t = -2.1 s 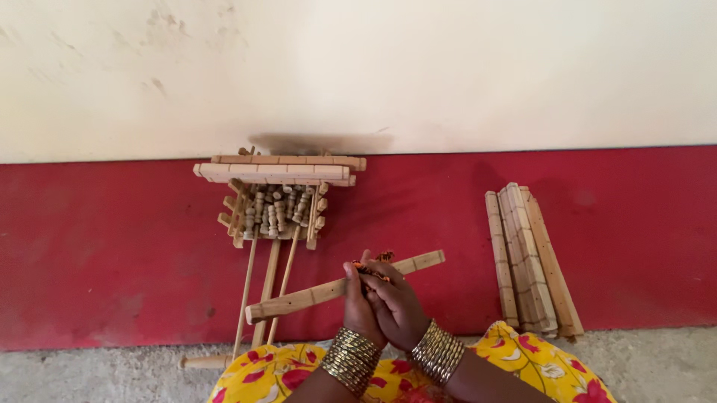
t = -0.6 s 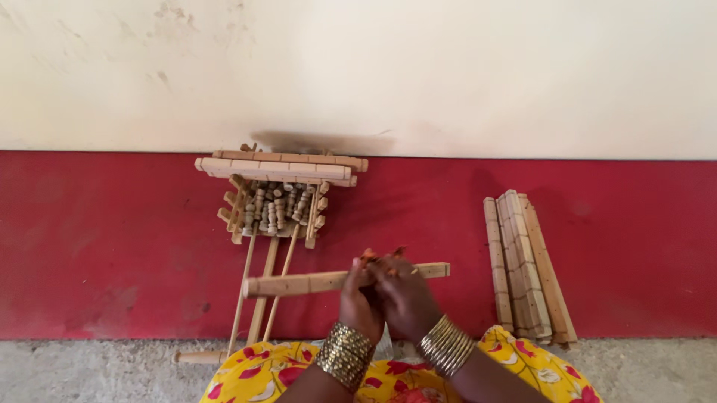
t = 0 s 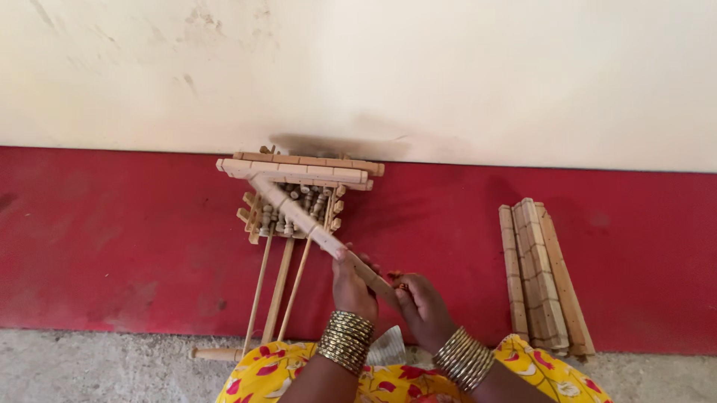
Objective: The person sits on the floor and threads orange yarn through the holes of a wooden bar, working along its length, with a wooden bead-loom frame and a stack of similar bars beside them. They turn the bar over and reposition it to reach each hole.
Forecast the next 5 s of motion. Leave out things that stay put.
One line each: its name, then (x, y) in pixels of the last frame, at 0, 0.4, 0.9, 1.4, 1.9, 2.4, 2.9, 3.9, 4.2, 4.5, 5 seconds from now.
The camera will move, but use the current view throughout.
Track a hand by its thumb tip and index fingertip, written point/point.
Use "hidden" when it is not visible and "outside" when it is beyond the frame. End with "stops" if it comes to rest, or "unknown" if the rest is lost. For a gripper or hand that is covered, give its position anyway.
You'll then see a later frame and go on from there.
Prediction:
tan grooved wooden bar: (330, 244) (373, 245) (410, 281) (428, 295) (400, 278) (433, 299) (393, 280) (426, 307) (423, 306) (398, 288) (415, 293)
orange patterned cloth: (395, 276) (386, 301) (404, 290) (420, 281) (378, 291) (437, 242) (373, 285) (429, 244) (433, 242) (392, 267) (425, 245)
left hand: (341, 251)/(354, 246) (366, 245)/(391, 255) (393, 277)/(418, 283) (409, 287)/(433, 312) (392, 284)/(411, 286) (418, 298)/(432, 317) (396, 282)/(397, 283) (422, 307)/(428, 315) (421, 305)/(430, 309) (385, 279)/(401, 275) (405, 287)/(421, 293)
right hand: (398, 287)/(398, 287) (389, 310)/(379, 277) (396, 286)/(388, 276) (424, 264)/(415, 258) (384, 325)/(378, 314) (445, 254)/(436, 251) (384, 302)/(375, 295) (434, 250)/(431, 247) (439, 252)/(433, 237) (407, 281)/(394, 272) (427, 259)/(420, 242)

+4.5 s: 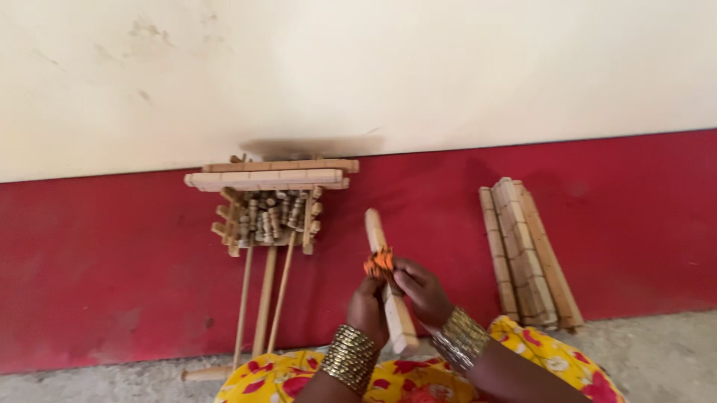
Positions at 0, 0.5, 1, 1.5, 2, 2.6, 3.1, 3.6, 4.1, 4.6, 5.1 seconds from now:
tan grooved wooden bar: (389, 282) (406, 285) (386, 275) (391, 278) (406, 300) (418, 305) (364, 266) (407, 302) (370, 267) (363, 272) (362, 277)
orange patterned cloth: (380, 262) (410, 236) (375, 289) (381, 273) (447, 212) (481, 218) (350, 305) (452, 218) (456, 228) (473, 220) (402, 246)
left hand: (375, 275)/(391, 269) (395, 280)/(412, 285) (376, 272)/(396, 275) (377, 276)/(403, 278) (391, 290)/(402, 314) (395, 328)/(411, 299) (357, 253)/(376, 262) (397, 290)/(410, 318) (337, 272)/(378, 252) (356, 254)/(367, 250) (332, 268)/(348, 250)
right hand: (396, 274)/(383, 266) (414, 250)/(405, 234) (386, 305)/(371, 304) (392, 293)/(382, 274) (447, 222)/(441, 219) (480, 217)/(473, 217) (363, 351)/(340, 315) (433, 228)/(433, 222) (468, 216)/(448, 230) (470, 227)/(471, 212) (401, 250)/(401, 253)

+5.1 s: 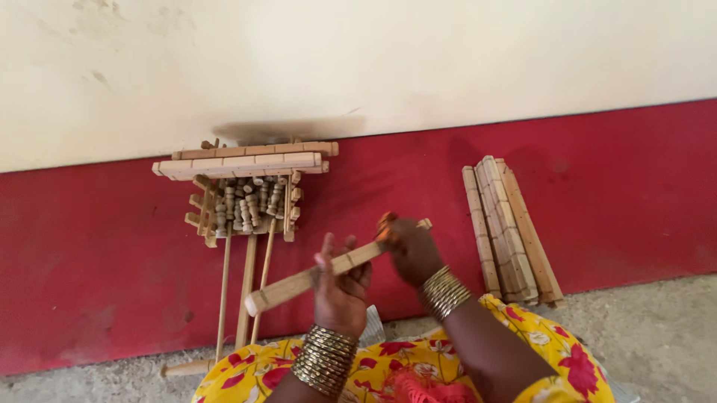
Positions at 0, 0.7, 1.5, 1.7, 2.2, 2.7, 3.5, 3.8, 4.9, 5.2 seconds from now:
tan grooved wooden bar: (345, 263) (351, 262) (318, 251) (312, 223) (478, 205) (481, 218) stops
pale grooved wooden bar: (239, 165) (239, 165) (239, 165) (239, 165) (239, 165) (239, 165) (239, 165) (232, 162) (352, 214) (391, 262)
orange patterned cloth: (387, 229) (364, 238) (389, 229) (381, 241) (478, 218) (481, 237) (357, 200) (325, 160) (363, 272) (386, 250)
left hand: (315, 255)/(332, 236) (307, 282)/(334, 228) (274, 253)/(303, 218) (297, 246)/(327, 221) (465, 231)/(484, 234) (465, 242)/(486, 253) (326, 204)/(337, 198) (303, 201)/(315, 189) (358, 216)/(380, 219) (389, 267)/(407, 270)
right hand: (385, 234)/(385, 236) (367, 255)/(359, 251) (376, 250)/(382, 231) (369, 259)/(378, 234) (467, 222)/(481, 203) (473, 248)/(490, 231) (361, 209)/(358, 199) (332, 169)/(321, 154) (383, 287)/(368, 269) (392, 263)/(378, 238)

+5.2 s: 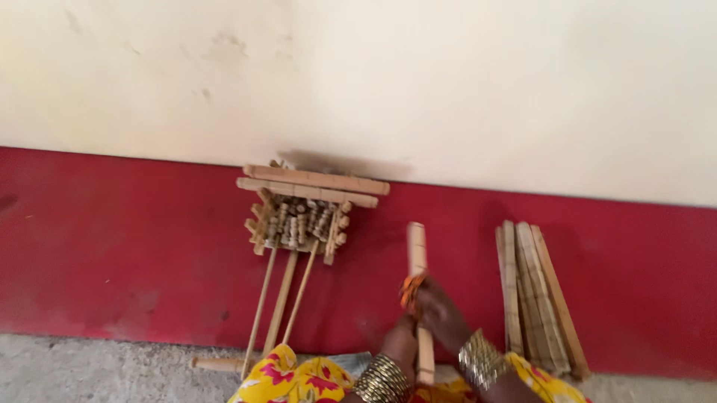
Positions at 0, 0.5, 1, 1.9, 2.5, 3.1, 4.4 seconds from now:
pale grooved wooden bar: (421, 302) (393, 264) (457, 305) (424, 282) (457, 288) (442, 287) (450, 281)
orange patterned cloth: (411, 291) (382, 300) (467, 248) (402, 284) (472, 235) (434, 255) (472, 243)
left hand: (410, 309)/(426, 316) (381, 265)/(399, 276) (429, 319)/(445, 334) (411, 297)/(426, 307) (448, 323)/(455, 303) (433, 324)/(438, 302) (431, 309)/(438, 309)
right hand: (415, 306)/(405, 278) (391, 326)/(375, 308) (462, 257)/(455, 249) (412, 294)/(401, 291) (473, 249)/(467, 237) (443, 258)/(426, 257) (468, 264)/(460, 240)

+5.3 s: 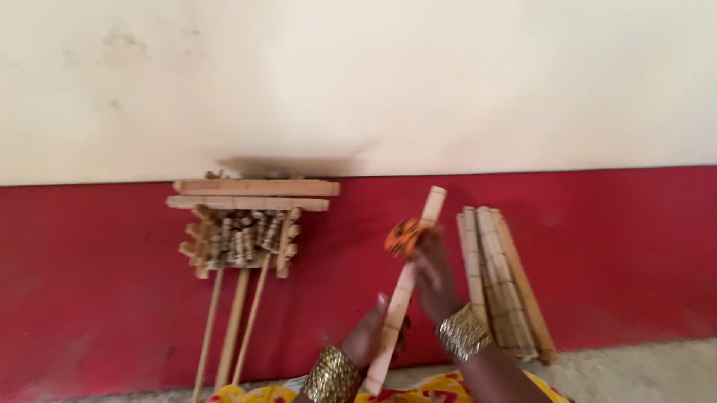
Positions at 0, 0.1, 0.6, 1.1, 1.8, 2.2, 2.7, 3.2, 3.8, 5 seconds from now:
pale grooved wooden bar: (404, 287) (377, 271) (399, 290) (388, 281) (386, 303) (370, 281) (384, 303) (366, 289) (360, 279) (291, 253)
orange patterned cloth: (406, 238) (358, 271) (395, 248) (392, 251) (424, 259) (410, 277) (365, 283) (369, 272) (389, 259) (373, 296)
left hand: (378, 291)/(406, 311) (342, 278)/(379, 285) (415, 314)/(407, 288) (391, 301)/(400, 292) (368, 299)/(399, 297) (350, 286)/(349, 268) (343, 282)/(357, 277) (323, 277)/(330, 281) (316, 282)/(317, 273) (290, 262)/(309, 252)
right hand: (411, 261)/(398, 246) (371, 302)/(357, 285) (399, 265)/(389, 246) (395, 271)/(387, 248) (432, 255)/(424, 272) (416, 260)/(411, 276) (376, 300)/(369, 294) (382, 282)/(373, 271) (393, 273)/(385, 259) (365, 308)/(365, 294)

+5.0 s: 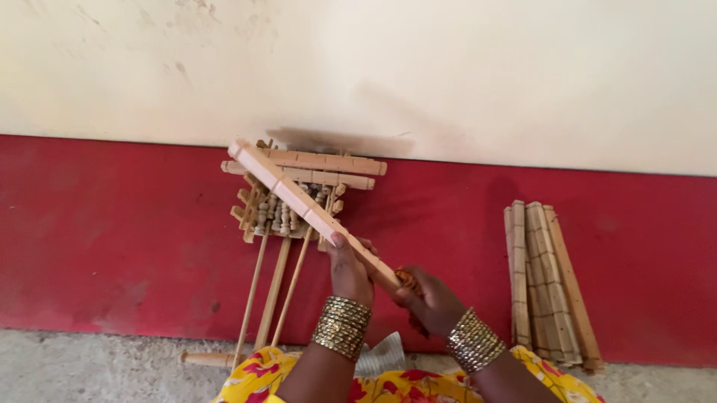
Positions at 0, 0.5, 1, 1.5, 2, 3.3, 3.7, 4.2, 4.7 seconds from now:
pale grooved wooden bar: (330, 228) (414, 272) (419, 288) (411, 290) (393, 285) (392, 271) (425, 302) (387, 277) (424, 306)
orange patterned cloth: (407, 280) (439, 286) (415, 272) (399, 288) (380, 256) (365, 336) (422, 248) (361, 305) (463, 213)
left hand: (331, 236)/(348, 229) (397, 260)/(432, 276) (410, 272)/(432, 288) (409, 274)/(422, 279) (383, 265)/(404, 271) (380, 249)/(400, 268) (417, 280)/(435, 277) (376, 259)/(394, 258) (423, 305)/(434, 306)
right hand: (399, 290)/(398, 277) (434, 281)/(437, 263) (410, 274)/(406, 262) (404, 280)/(391, 268) (394, 290)/(380, 272) (406, 353)/(379, 347) (446, 253)/(435, 244) (392, 307)/(371, 293) (469, 231)/(463, 212)

